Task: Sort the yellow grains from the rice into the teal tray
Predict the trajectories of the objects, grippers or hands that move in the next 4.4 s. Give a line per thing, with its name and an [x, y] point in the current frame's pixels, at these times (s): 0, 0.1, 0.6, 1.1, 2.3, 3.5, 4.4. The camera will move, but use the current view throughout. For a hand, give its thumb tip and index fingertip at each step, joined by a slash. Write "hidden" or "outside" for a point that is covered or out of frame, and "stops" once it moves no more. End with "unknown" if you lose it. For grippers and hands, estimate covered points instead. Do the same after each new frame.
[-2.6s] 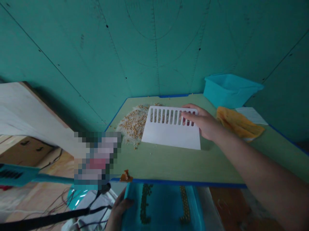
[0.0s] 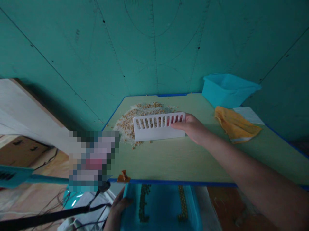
white slotted plastic scraper: [159, 127] [159, 128] [158, 130] [158, 130] [160, 131] [159, 138] [159, 156]
right hand: [170, 126]/[166, 121] [170, 126]/[166, 121] [170, 127]/[167, 123] [170, 128]/[166, 123] [170, 127]/[167, 122] [168, 132]/[165, 125] [168, 147]/[164, 143]

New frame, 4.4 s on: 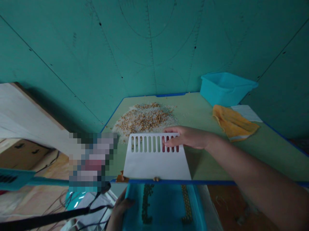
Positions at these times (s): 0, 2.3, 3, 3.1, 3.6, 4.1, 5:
white slotted plastic scraper: [156, 156] [154, 132] [146, 135] [146, 136] [145, 137] [147, 138] [147, 142]
shallow teal tray: [165, 209] [149, 207] [149, 207] [149, 207] stops
small bunch of yellow grains: hidden [130, 149] [130, 149] [130, 149] [130, 149] [130, 151] [131, 157]
left hand: [133, 200]/[131, 189] [120, 198]/[118, 189] [120, 200]/[120, 184] [121, 199]/[120, 186] [122, 201]/[119, 191] [121, 200]/[117, 193] [121, 201]/[117, 194]
right hand: [165, 147]/[162, 143] [163, 122]/[163, 116] [160, 131]/[159, 128] [160, 132]/[158, 130] [160, 133]/[158, 131] [161, 133]/[159, 131] [162, 135]/[159, 132]

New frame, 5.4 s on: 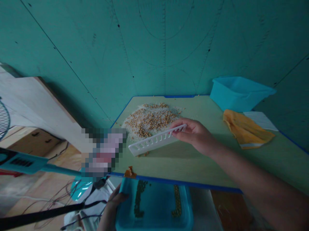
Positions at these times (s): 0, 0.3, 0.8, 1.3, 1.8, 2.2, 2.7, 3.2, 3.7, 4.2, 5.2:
white slotted plastic scraper: [157, 140] [157, 141] [157, 141] [162, 137] [164, 138] [164, 143] [164, 156] [164, 155] [164, 156] [164, 156] [171, 119]
shallow teal tray: [155, 205] [155, 205] [156, 205] [158, 205] [158, 205] [160, 206] stops
small bunch of yellow grains: [143, 155] [144, 155] [148, 157] [152, 157] [152, 160] [151, 166] [151, 177] [152, 177] [152, 176] [148, 177] hidden
left hand: [127, 194]/[124, 187] [127, 193]/[123, 186] [127, 196]/[125, 186] [130, 194]/[129, 184] [128, 194]/[127, 184] [128, 196]/[126, 187] [130, 197]/[128, 190] [131, 196]/[129, 189] [131, 196]/[131, 186] stops
right hand: [173, 135]/[170, 132] [173, 134]/[170, 131] [172, 134]/[170, 130] [173, 125]/[173, 119] [172, 126]/[172, 121] [172, 131]/[172, 127] [174, 143]/[172, 141] [176, 144]/[173, 142] [176, 144]/[172, 141] [176, 144]/[173, 142] [185, 116]/[183, 113]

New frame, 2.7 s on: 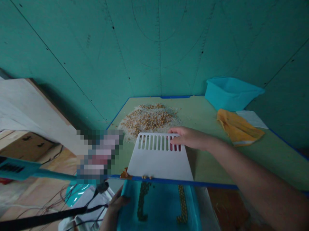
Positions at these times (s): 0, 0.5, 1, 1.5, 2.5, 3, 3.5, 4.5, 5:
white slotted plastic scraper: [160, 156] [160, 155] [160, 156] [160, 156] [166, 120] [163, 125] [168, 127] [170, 130] [168, 131]
left hand: [127, 199]/[125, 192] [128, 198]/[126, 191] [128, 198]/[128, 188] [128, 197]/[127, 188] [128, 198]/[128, 188] [128, 196]/[129, 186] [129, 197]/[127, 188] stops
right hand: [170, 143]/[168, 141] [171, 144]/[169, 142] [171, 144]/[168, 141] [171, 144]/[169, 142] [180, 117]/[178, 114] [176, 123]/[172, 120] [179, 122]/[176, 120] stops

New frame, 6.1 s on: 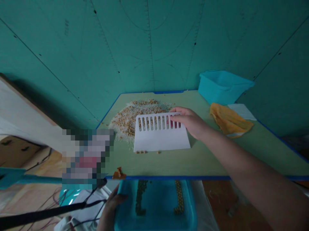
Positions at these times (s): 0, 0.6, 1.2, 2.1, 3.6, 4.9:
white slotted plastic scraper: [161, 132] [160, 137] [160, 142] [159, 152] stops
shallow teal tray: [156, 205] [156, 204] [160, 206] [164, 207] [163, 207] [172, 207]
small bunch of yellow grains: [145, 152] [154, 157] [152, 163] [153, 174] [167, 175] hidden
left hand: [128, 195]/[125, 184] [125, 192]/[121, 184] [130, 193]/[127, 183] [131, 197]/[129, 187] [131, 198]/[128, 188] [138, 196]/[138, 183]
right hand: [170, 119]/[169, 118] [168, 122]/[167, 121] [169, 128]/[168, 127] [169, 136]/[166, 136] [167, 136]/[165, 135] [166, 134]/[164, 133]

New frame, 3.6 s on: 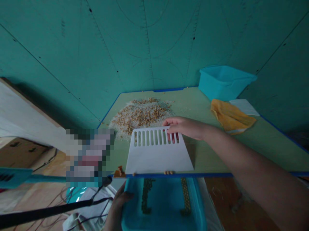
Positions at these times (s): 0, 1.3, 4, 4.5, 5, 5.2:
white slotted plastic scraper: [159, 150] [157, 150] [160, 118] [159, 120] [158, 122] [158, 123]
shallow teal tray: [164, 204] [173, 204] [169, 204] stops
left hand: [133, 196]/[129, 186] [139, 194]/[139, 181] [138, 197]/[138, 185] unknown
right hand: [166, 134]/[164, 133] [165, 132]/[163, 131] [168, 108]/[170, 104] unknown

